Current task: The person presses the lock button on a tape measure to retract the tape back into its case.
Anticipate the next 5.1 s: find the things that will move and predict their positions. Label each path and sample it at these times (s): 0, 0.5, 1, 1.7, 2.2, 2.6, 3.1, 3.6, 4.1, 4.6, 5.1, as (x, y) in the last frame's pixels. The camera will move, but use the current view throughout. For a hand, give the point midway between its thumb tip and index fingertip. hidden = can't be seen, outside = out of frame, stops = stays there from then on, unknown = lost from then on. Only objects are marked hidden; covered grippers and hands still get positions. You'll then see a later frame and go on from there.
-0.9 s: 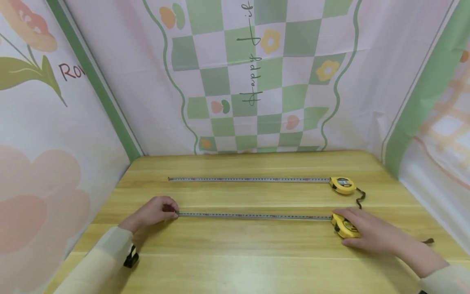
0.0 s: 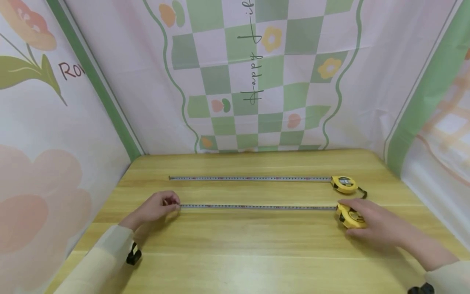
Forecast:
yellow tape measure: (352, 216) (356, 209) (360, 201) (362, 195) (363, 192) (364, 191) (364, 192) (367, 191) stops
left hand: (189, 206) (189, 199) (190, 194) (191, 189) (191, 187) stops
right hand: (352, 216) (355, 210) (358, 200) (359, 197) (359, 197) (357, 202) (364, 190) (365, 193) (366, 190) stops

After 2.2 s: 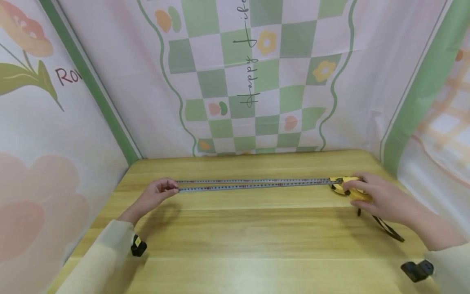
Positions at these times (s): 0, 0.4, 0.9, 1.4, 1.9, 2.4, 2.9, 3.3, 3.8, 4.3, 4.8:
right hand: (356, 197) (354, 202) (360, 190) (362, 193) (362, 190) (365, 188) (364, 189) (362, 189) (361, 189) stops

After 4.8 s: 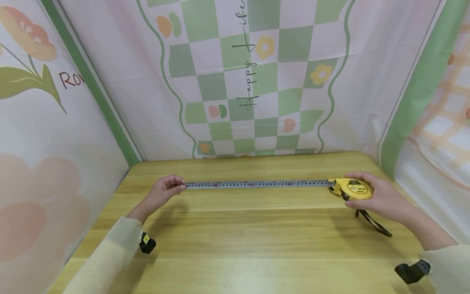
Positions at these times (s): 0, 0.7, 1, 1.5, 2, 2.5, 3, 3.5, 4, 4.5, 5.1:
yellow tape measure: (355, 189) (352, 190) (351, 191) (351, 191) (351, 190) (351, 190) (350, 190) (348, 189) (346, 189) (344, 189) (342, 189)
left hand: (195, 186) (197, 186) (199, 187) (200, 187) (201, 187) (202, 186) (204, 187) stops
right hand: (355, 189) (353, 189) (351, 190) (352, 190) (352, 190) (352, 189) (350, 190) (348, 189) (346, 189) (344, 189) (342, 190)

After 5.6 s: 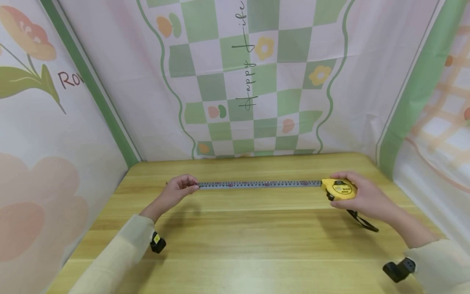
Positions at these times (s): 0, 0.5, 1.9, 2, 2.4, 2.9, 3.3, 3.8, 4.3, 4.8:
yellow tape measure: (340, 189) (336, 190) (332, 190) (332, 190) (330, 191) (328, 190) (327, 191) (323, 193) (320, 194) (317, 195)
left hand: (208, 186) (209, 186) (213, 187) (213, 187) (215, 186) (217, 186) (221, 187) (221, 189) stops
right hand: (339, 190) (336, 190) (333, 191) (332, 191) (331, 191) (330, 191) (328, 192) (324, 194) (321, 195) (319, 195)

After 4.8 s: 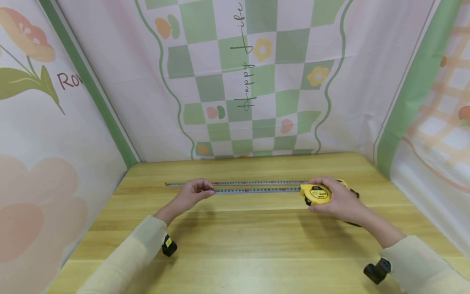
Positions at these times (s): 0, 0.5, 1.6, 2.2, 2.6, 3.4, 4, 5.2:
yellow tape measure: (316, 194) (313, 195) (310, 195) (308, 196) (308, 196) (305, 196) (303, 196) (298, 196)
left hand: (223, 191) (224, 192) (226, 193) (229, 192) (230, 194) (232, 194) (233, 194) (236, 194)
right hand: (317, 195) (313, 196) (311, 197) (310, 197) (310, 198) (307, 198) (305, 198) (300, 197)

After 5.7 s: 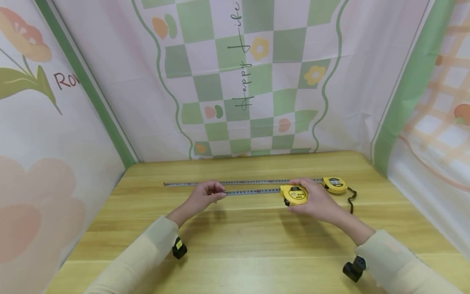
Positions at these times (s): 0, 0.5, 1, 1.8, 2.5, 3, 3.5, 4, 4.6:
yellow tape measure: (295, 194) (292, 194) (290, 195) (288, 195) (288, 195) (288, 196) (287, 196) stops
left hand: (235, 194) (236, 194) (238, 193) (241, 193) (244, 194) (246, 193) (248, 194) (250, 194) (252, 195)
right hand: (297, 196) (294, 196) (293, 196) (292, 196) (291, 197) (291, 197) stops

